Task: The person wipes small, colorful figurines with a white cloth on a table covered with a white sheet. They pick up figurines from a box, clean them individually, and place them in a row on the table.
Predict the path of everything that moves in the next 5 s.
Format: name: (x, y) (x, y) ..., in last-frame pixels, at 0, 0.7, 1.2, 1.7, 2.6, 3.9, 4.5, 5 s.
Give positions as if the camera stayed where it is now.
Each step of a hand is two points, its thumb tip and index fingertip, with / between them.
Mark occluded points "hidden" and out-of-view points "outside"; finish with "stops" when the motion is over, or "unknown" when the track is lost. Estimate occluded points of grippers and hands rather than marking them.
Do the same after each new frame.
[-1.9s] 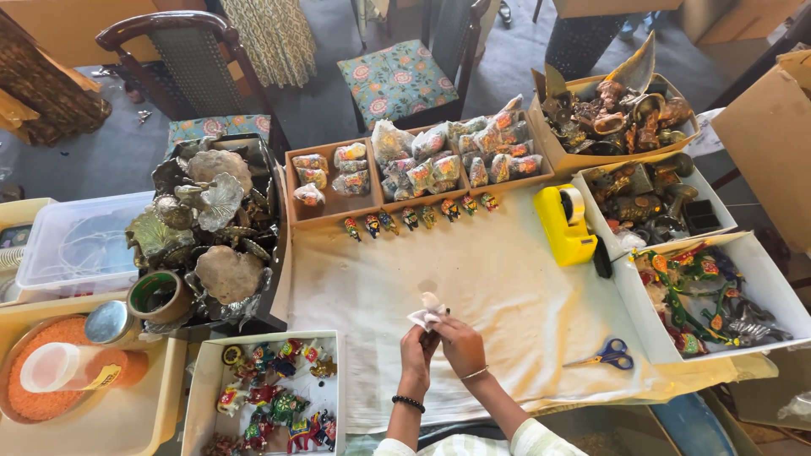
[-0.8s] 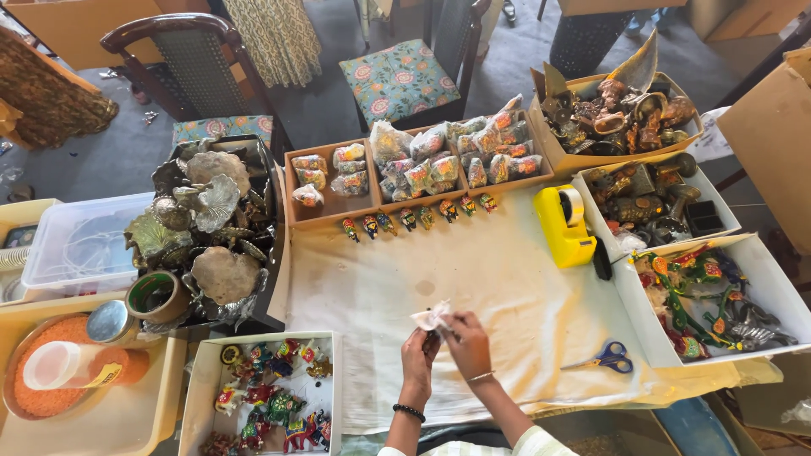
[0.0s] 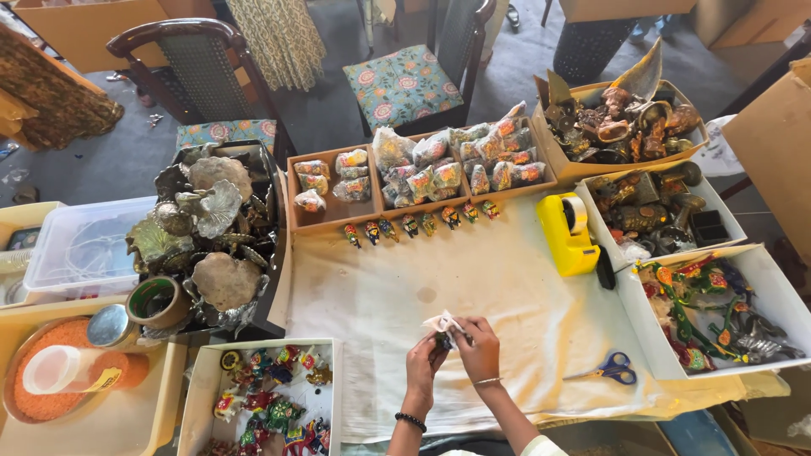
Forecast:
white wiping cloth: (444, 323) (431, 325) (457, 320) (524, 309) (496, 330) (506, 241) (506, 287) (491, 296)
green painted elephant figurine: (442, 339) (442, 328) (456, 339) (491, 323) (483, 329) (467, 294) hidden hidden
left hand: (430, 339)/(440, 333) (429, 333)/(439, 329) (451, 334)/(462, 332) (503, 340)/(489, 317) (480, 337)/(479, 320) (456, 292)/(458, 283) (508, 296)/(519, 293) (516, 308)/(512, 295)
right hand: (452, 331)/(452, 319) (442, 338)/(438, 324) (466, 334)/(466, 322) (530, 314)/(534, 304) (500, 338)/(497, 332) (523, 254)/(520, 251) (513, 277)/(505, 267) (522, 285)/(507, 281)

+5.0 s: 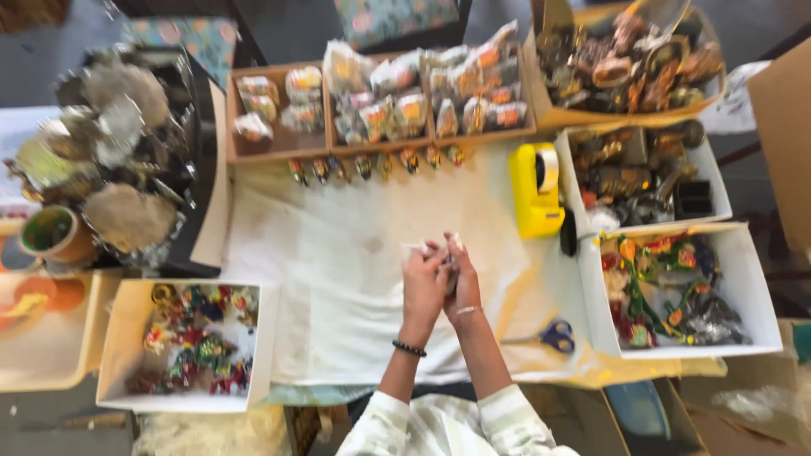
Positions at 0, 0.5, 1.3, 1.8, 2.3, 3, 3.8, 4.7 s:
white wiping cloth: (423, 251) (440, 262) (412, 232) (438, 253) (432, 247) (412, 226) (401, 244) (430, 234)
green painted elephant figurine: hidden (454, 252) (439, 227) (455, 227) (444, 221) (428, 248) (378, 247) (382, 253)
left hand: (447, 267)/(446, 252) (459, 267)/(435, 239) (428, 235)/(428, 225) (451, 247)/(423, 215) (434, 250)/(422, 222) (415, 240)/(417, 229) (369, 248)/(373, 233) (395, 254)/(380, 246)
right hand: (457, 243)/(445, 236) (474, 241)/(444, 231) (440, 241)/(436, 219) (470, 236)/(447, 224) (451, 230)/(435, 240) (451, 227)/(435, 210) (404, 245)/(391, 229) (439, 230)/(429, 213)

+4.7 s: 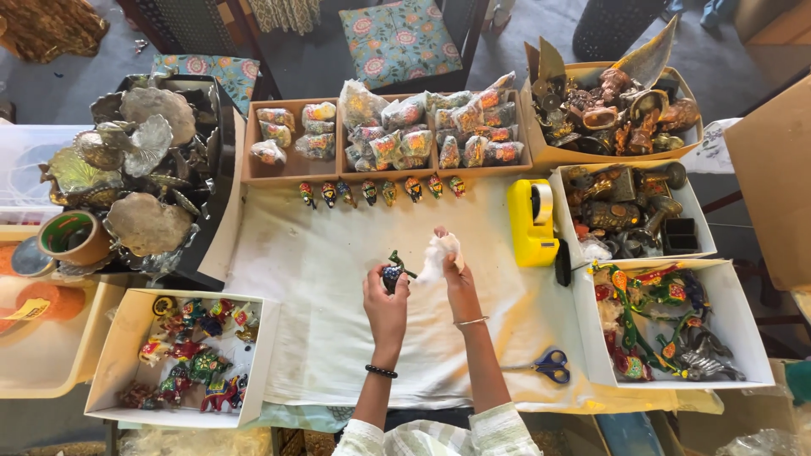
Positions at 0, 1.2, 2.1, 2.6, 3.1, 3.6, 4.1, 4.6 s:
white wiping cloth: (438, 257) (436, 278) (429, 281) (428, 279) (444, 286) (393, 279) (420, 298) (448, 291)
green painted elephant figurine: (393, 272) hidden hidden (427, 301) (438, 305) (393, 295) (387, 270) hidden
left hand: (405, 274)/(391, 266) (440, 299)/(443, 276) (427, 301)/(433, 275) (433, 299)/(436, 282) (447, 309)/(451, 298) (398, 291)/(401, 279) (394, 273)/(388, 264) (442, 290)/(450, 290)
right hand: (447, 253)/(439, 238) (437, 260)/(441, 270) (420, 286)/(424, 251) (438, 262)/(431, 279) (457, 275)/(446, 288) (401, 268)/(403, 271) (431, 298)/(412, 274) (438, 313)/(439, 276)

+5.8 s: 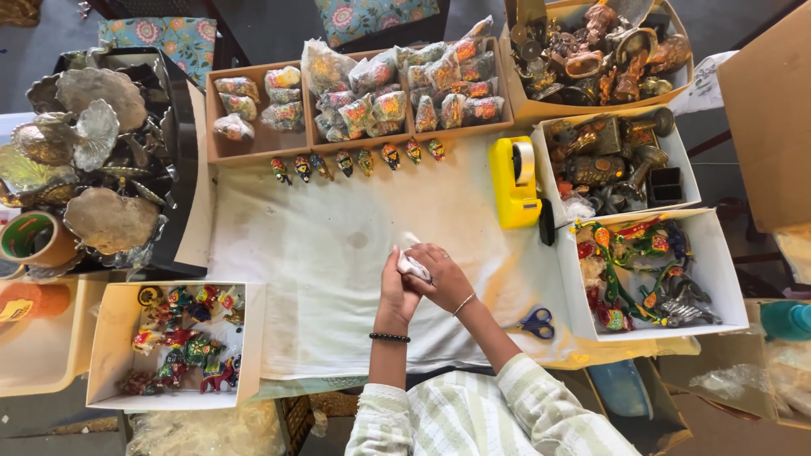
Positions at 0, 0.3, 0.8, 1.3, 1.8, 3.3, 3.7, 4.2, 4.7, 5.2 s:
white wiping cloth: (411, 260) (451, 254) (432, 243) (441, 237) (403, 229) (405, 232) (404, 232) (404, 236) (410, 235) (405, 229)
green painted elephant figurine: hidden (440, 261) (412, 252) (400, 243) (390, 250) (392, 243) (388, 247) (389, 246) (391, 249) (395, 251)
left hand: (394, 247)/(413, 248) (419, 265)/(417, 249) (397, 253)/(397, 244) (388, 253)/(385, 243) (389, 254)/(384, 249) (388, 254)/(384, 247) (388, 255)/(383, 249) (387, 255)/(383, 246) (387, 258)/(384, 246) (391, 250)/(386, 254)
right hand: (410, 276)/(409, 253) (456, 244)/(448, 253) (435, 236)/(436, 254) (427, 245)/(441, 232) (407, 248)/(400, 232) (403, 250)/(401, 231) (397, 258)/(395, 241) (399, 258)/(399, 244) (400, 260)/(399, 243) (398, 259)/(402, 233)

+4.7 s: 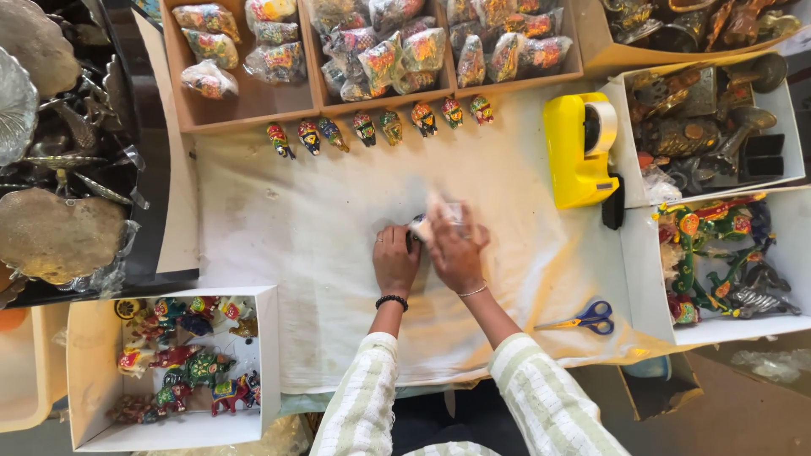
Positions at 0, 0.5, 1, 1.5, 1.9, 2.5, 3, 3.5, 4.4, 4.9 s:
white wiping cloth: (441, 214) (438, 211) (436, 217) (437, 213) (436, 212) (427, 236) (421, 210) (428, 212) (450, 223) (461, 231)
green painted elephant figurine: (416, 231) (422, 233) (422, 228) (422, 223) (420, 227) (441, 229) hidden hidden (439, 241) (440, 246)
left hand: (412, 241)/(407, 227) (417, 232)/(410, 236) (413, 232)/(409, 235) (415, 229)/(409, 234) (414, 242)/(415, 236) (415, 250)/(419, 244) (420, 251)/(423, 248) (423, 252)/(422, 248) (439, 264)/(424, 250) (440, 270)/(424, 250)
right hand: (430, 245)/(426, 224) (429, 248)/(434, 217) (424, 249)/(424, 219) (431, 240)/(435, 210) (429, 241)/(427, 213) (440, 261)/(431, 249) (427, 238)/(419, 215) (428, 245)/(425, 213) (442, 229)/(446, 224) (448, 235)/(458, 237)

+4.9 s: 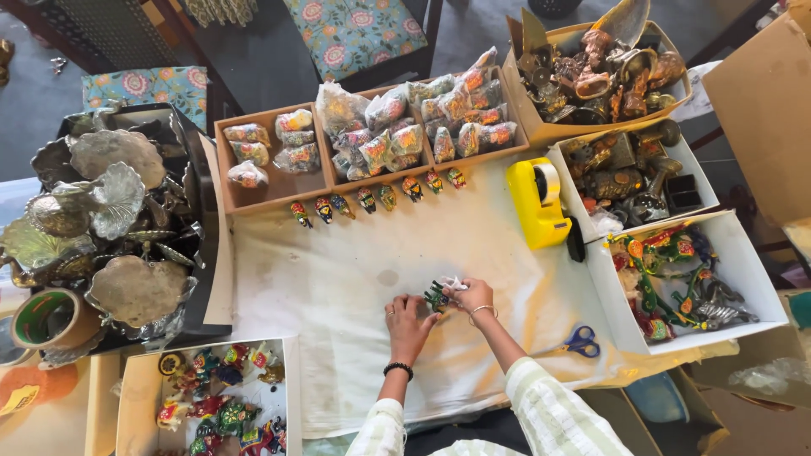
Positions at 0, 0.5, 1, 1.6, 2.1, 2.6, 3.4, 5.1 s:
white wiping cloth: (452, 284) (453, 282) (422, 280) (436, 291) (416, 277) (434, 289) (446, 288) (410, 278)
green painted elephant figurine: (436, 296) (436, 296) (418, 303) (423, 306) (417, 301) (423, 299) (426, 300) hidden
right hand: (442, 288)/(451, 290) (441, 286)/(451, 289) (433, 317)/(422, 295) (459, 304)/(444, 301) (432, 319)/(418, 288) (441, 308)/(433, 292) (451, 295)/(456, 287) (424, 296)/(419, 291)

